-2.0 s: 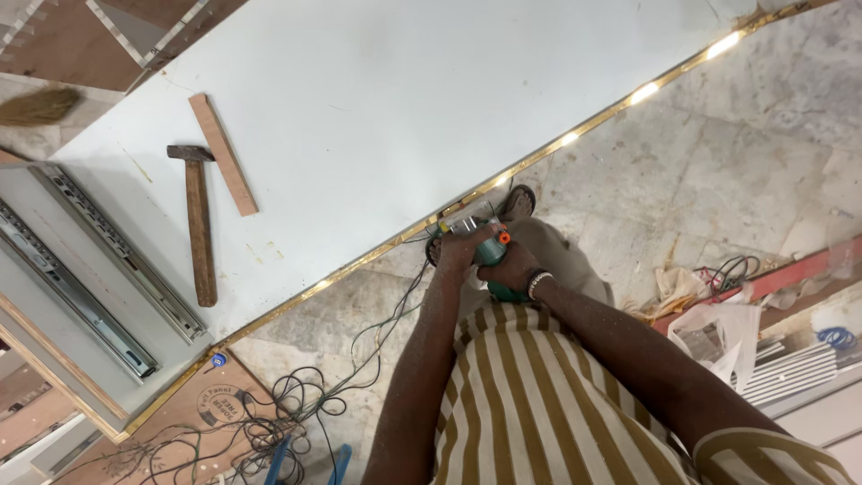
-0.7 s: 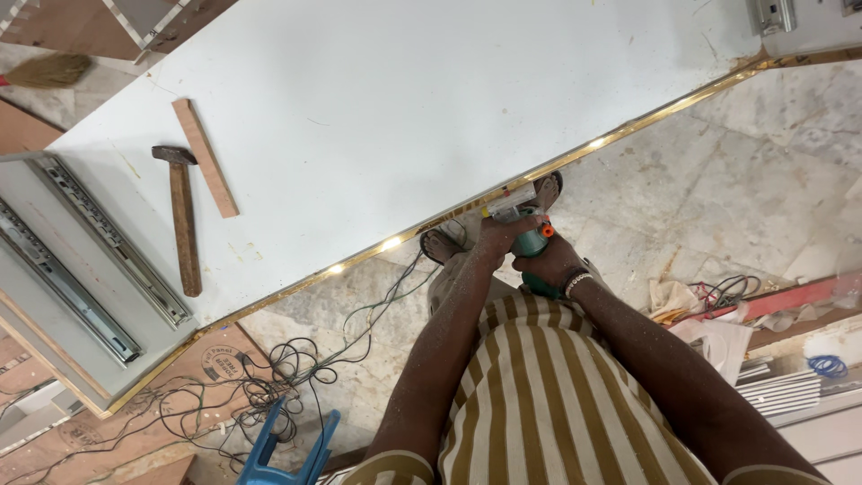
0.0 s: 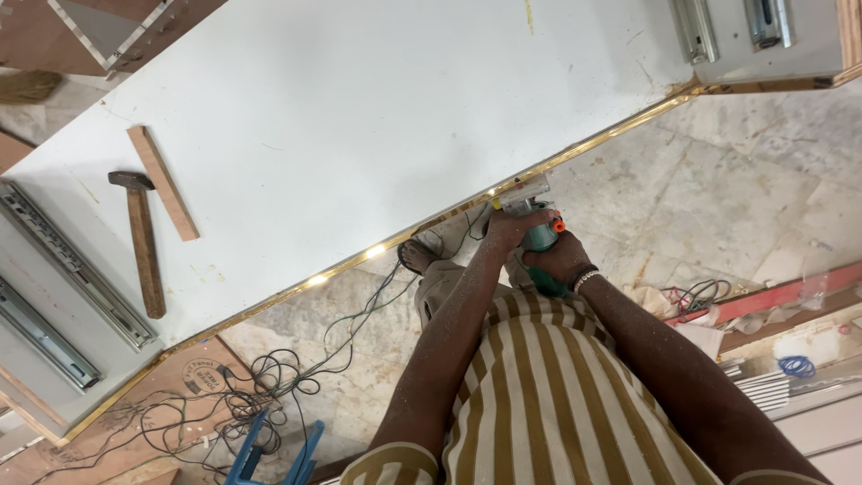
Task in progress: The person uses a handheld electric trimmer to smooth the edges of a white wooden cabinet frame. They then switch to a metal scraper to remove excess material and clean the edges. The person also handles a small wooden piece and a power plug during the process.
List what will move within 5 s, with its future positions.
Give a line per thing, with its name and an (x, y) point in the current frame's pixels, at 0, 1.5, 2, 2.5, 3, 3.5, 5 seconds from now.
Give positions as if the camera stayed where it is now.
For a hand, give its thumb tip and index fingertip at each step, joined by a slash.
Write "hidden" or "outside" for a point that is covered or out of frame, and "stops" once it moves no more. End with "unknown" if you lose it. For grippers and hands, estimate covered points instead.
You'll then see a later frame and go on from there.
green electric trimmer router: (537, 237) (523, 240) (560, 255) (571, 293) (536, 264) (545, 261) (549, 260)
left hand: (549, 214)/(541, 208) (530, 214)/(520, 207) (570, 242)/(560, 232) (588, 264)/(591, 260) (547, 246)/(533, 236) (557, 246)/(545, 235) (560, 243)/(547, 235)
right hand: (526, 260)/(539, 246) (517, 262)/(530, 234) (535, 277)/(549, 251) (552, 300)/(558, 288) (520, 284)/(532, 274) (529, 284)/(545, 271) (534, 281)/(550, 268)

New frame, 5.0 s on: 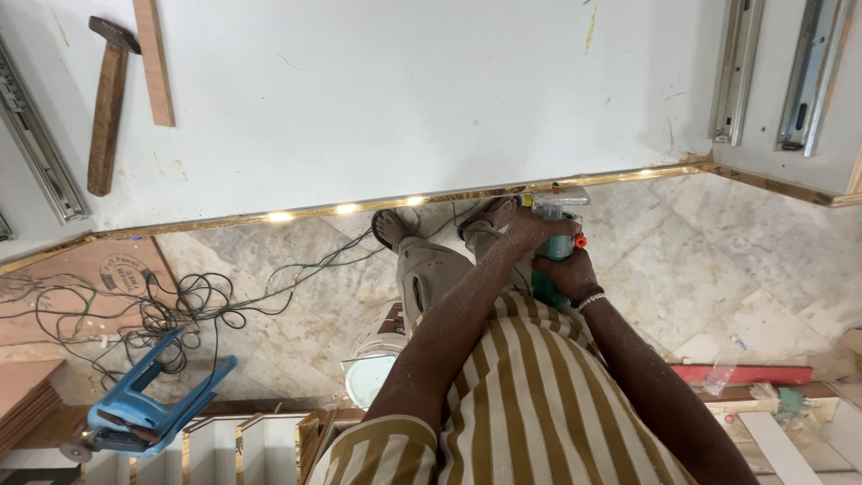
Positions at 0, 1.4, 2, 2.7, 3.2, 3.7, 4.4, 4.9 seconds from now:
green electric trimmer router: (555, 245) (526, 248) (513, 256) (519, 256) (518, 254) (508, 252) (532, 257) (565, 256)
left hand: (577, 229)/(558, 220) (544, 233)/(529, 224) (533, 236)/(523, 228) (537, 241)/(522, 232) (535, 240)/(522, 230) (527, 238)/(516, 228) (550, 241)/(532, 231) (537, 217)/(539, 217)
right hand: (535, 263)/(549, 254) (507, 267)/(522, 253) (495, 271)/(509, 254) (502, 276)/(517, 265) (500, 276)/(516, 262) (489, 274)/(505, 256) (511, 278)/(529, 259) (548, 283)/(558, 269)

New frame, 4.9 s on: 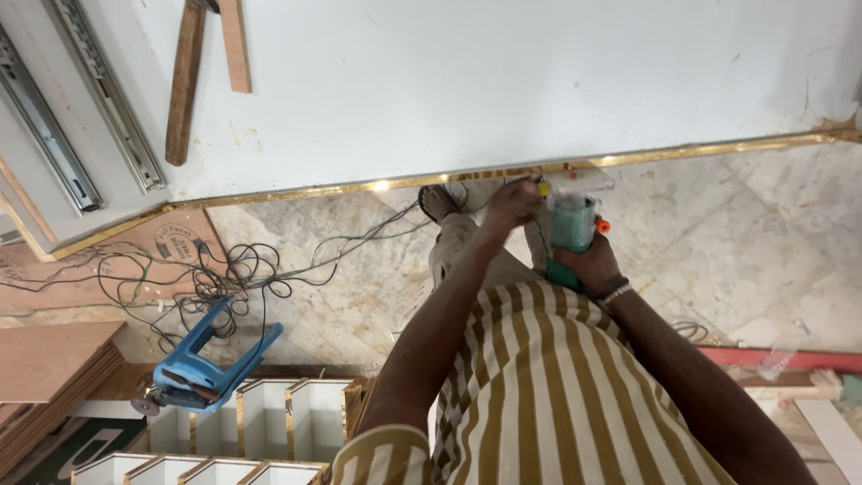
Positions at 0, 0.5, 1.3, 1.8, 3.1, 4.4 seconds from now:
green electric trimmer router: (571, 226) (634, 210) (660, 211) (672, 213) (578, 280) (691, 268)
left hand: (538, 188)/(543, 188) (503, 159)/(508, 165) (472, 144)/(488, 153) (425, 149)/(427, 156) (592, 352)/(559, 294) (712, 333)/(664, 272)
right hand: (554, 255)/(565, 240) (605, 239)/(611, 219) (626, 238)/(632, 217) (636, 240)/(643, 220) (577, 315)/(560, 269) (677, 292)/(663, 271)

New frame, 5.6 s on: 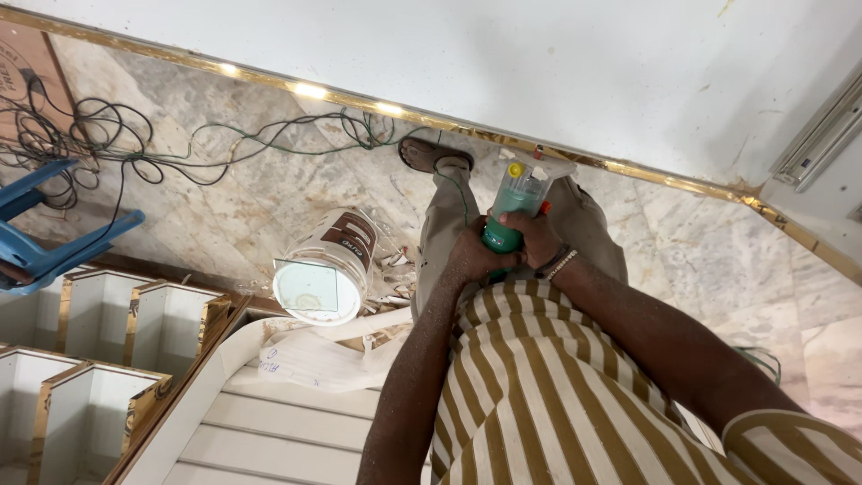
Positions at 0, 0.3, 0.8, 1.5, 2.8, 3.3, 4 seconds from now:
green electric trimmer router: (515, 206) (497, 202) (485, 201) (478, 201) (457, 190) (448, 200) (437, 201)
left hand: (518, 260)/(496, 223) (501, 259)/(479, 222) (489, 256)/(468, 219) (483, 256)/(462, 220) (462, 245)/(443, 218) (453, 249)/(438, 220) (448, 248)/(429, 220)
right hand: (505, 217)/(496, 207) (489, 215)/(479, 207) (476, 212)/(467, 205) (470, 210)/(462, 204) (449, 197)/(441, 193) (440, 206)/(435, 204) (431, 206)/(426, 201)

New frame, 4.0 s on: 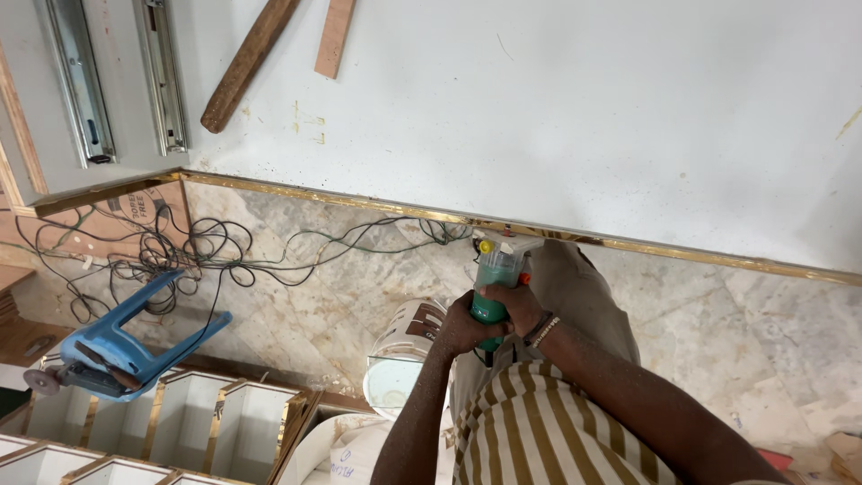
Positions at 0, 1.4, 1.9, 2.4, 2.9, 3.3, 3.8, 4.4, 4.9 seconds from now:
green electric trimmer router: (494, 282) (491, 292) (499, 292) (492, 296) (483, 290) (483, 288) (478, 292) (460, 286) (428, 266)
left hand: (509, 331)/(489, 301) (508, 262)/(486, 253) (516, 264)/(493, 252) (507, 266)/(487, 248) (497, 257)/(478, 240) (499, 256)/(468, 235) (492, 260)/(475, 247) (471, 252)/(455, 245) (431, 234)/(413, 218)
right hand: (489, 288)/(484, 281) (485, 291)/(484, 281) (497, 291)/(490, 285) (486, 296)/(485, 284) (477, 292)/(478, 276) (480, 283)/(479, 278) (473, 304)/(469, 288) (456, 280)/(458, 269) (422, 259)/(424, 254)

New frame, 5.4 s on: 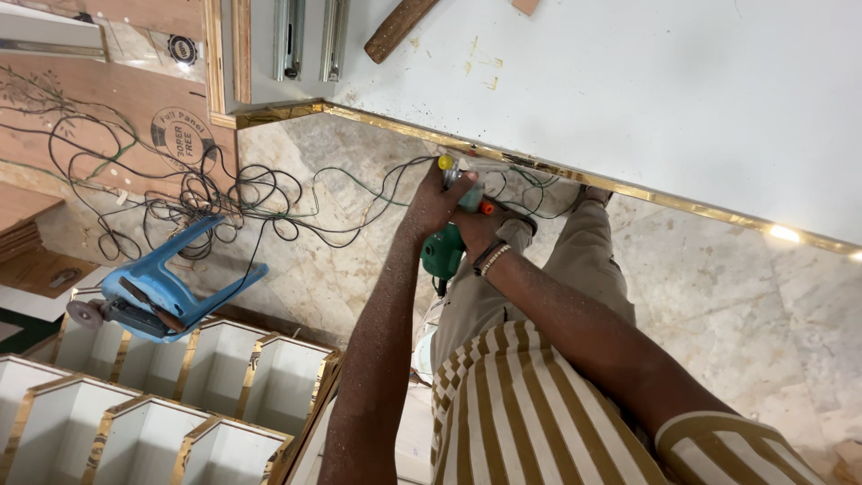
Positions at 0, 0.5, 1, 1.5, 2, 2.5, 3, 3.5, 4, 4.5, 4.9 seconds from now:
green electric trimmer router: (453, 216) (448, 236) (641, 234) (791, 190) (830, 197) (814, 188) (858, 176) (825, 174) (765, 174) (648, 195) (538, 237)
left hand: (473, 175)/(455, 162) (438, 215)/(434, 195) (602, 344)/(599, 309) (712, 304)/(686, 291) (751, 310)/(717, 260) (746, 309)/(717, 264) (765, 285)/(741, 250) (735, 277)/(715, 242) (784, 302)/(671, 237) (690, 302)/(604, 239) (581, 349)/(526, 276)
right hand: (445, 205)/(448, 197) (440, 235)/(438, 230) (679, 181)/(601, 208) (844, 163)/(747, 164) outside/(775, 171) (856, 135)/(748, 170) outside/(793, 141) outside/(772, 153) (801, 141)/(705, 150) (653, 189)/(608, 173) (548, 239)/(527, 212)

